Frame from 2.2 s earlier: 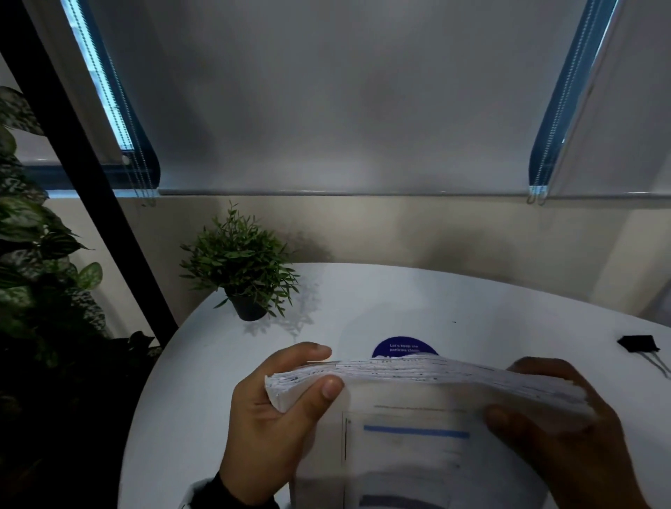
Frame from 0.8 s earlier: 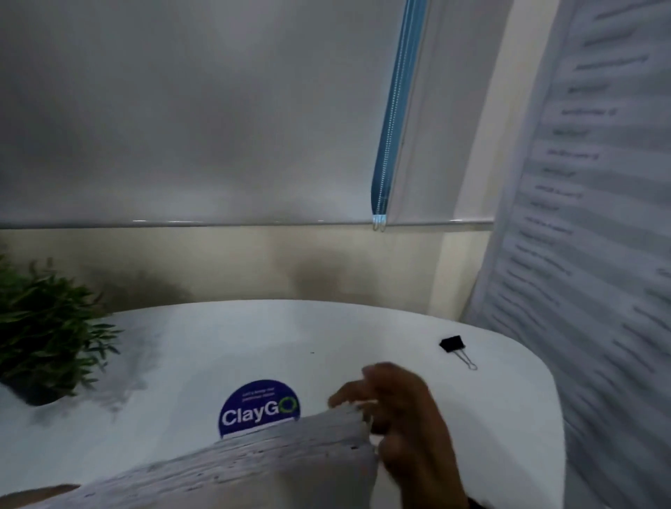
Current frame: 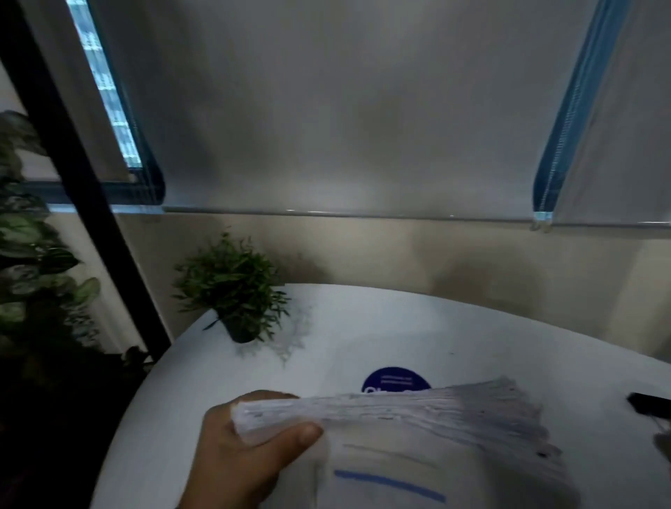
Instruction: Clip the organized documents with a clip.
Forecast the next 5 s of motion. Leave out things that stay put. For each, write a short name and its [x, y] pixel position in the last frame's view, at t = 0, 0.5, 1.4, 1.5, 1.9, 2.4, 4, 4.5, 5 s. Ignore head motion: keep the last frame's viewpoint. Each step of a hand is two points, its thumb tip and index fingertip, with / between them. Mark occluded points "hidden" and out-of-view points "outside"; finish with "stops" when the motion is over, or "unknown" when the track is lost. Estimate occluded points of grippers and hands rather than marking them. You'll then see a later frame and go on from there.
stack of printed documents: hidden [392, 494] outside outside outside [350, 507] [350, 504] outside [389, 503]
black binder clip: hidden hidden [302, 398] [303, 400] [292, 375] [287, 394] [291, 390] [332, 395] [365, 354]

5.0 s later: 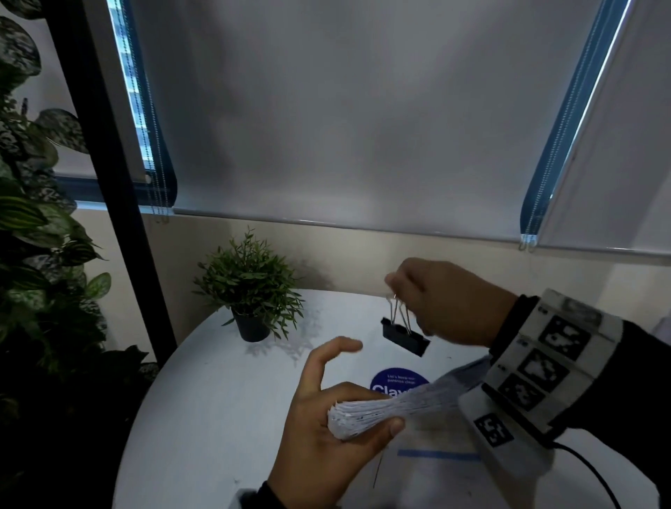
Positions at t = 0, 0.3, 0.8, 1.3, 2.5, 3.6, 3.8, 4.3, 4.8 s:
stack of printed documents: [435, 451] [433, 461] [423, 444] [417, 453] [412, 462] [419, 465] [418, 468] [422, 470] [428, 477]
black binder clip: [405, 337] [407, 375] [386, 310] [357, 379] [391, 368] [423, 362] [420, 379] [417, 395] [425, 403]
left hand: [407, 423]/[392, 403] [411, 426]/[403, 401] [393, 407]/[381, 392] [392, 416]/[378, 361] [382, 394]/[373, 380] [390, 409]/[388, 396] [390, 412]/[388, 397] [390, 415]/[385, 386] [404, 419]/[396, 396]
right hand: [389, 269]/[400, 299] [364, 312]/[383, 328] [387, 257]/[406, 293] [356, 317]/[365, 343] [395, 393]/[384, 363] [460, 365]/[436, 335] [460, 371]/[435, 366] [472, 392]/[439, 400] [471, 393]/[448, 409]

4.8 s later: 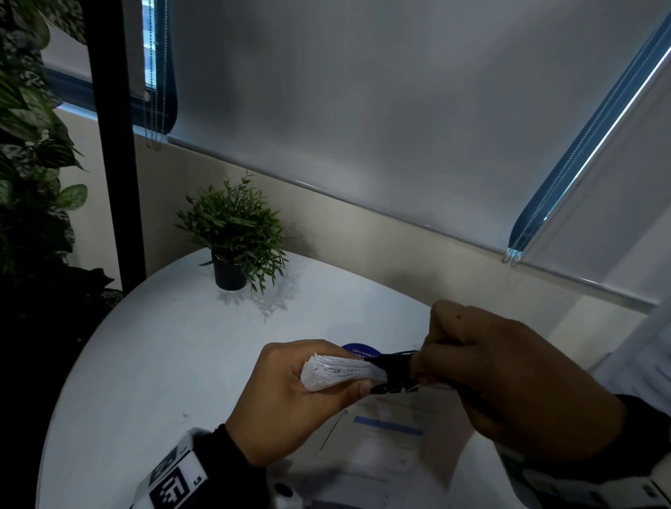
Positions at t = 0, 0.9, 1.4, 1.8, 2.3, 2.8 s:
stack of printed documents: [383, 439] [365, 440] [383, 393] [374, 387] [342, 378] [335, 383]
black binder clip: [394, 373] [391, 369] [367, 297] [363, 284] [341, 315] [335, 324]
left hand: [371, 383]/[368, 361] [354, 375]/[355, 350] [332, 301]/[325, 288] [322, 315]/[327, 316] [310, 379]/[290, 370] [299, 410]/[285, 351]
right hand: [443, 370]/[416, 382] [360, 434]/[342, 333] [468, 458]/[462, 326] [419, 475]/[432, 413] [379, 384]/[409, 363] [370, 415]/[399, 378]

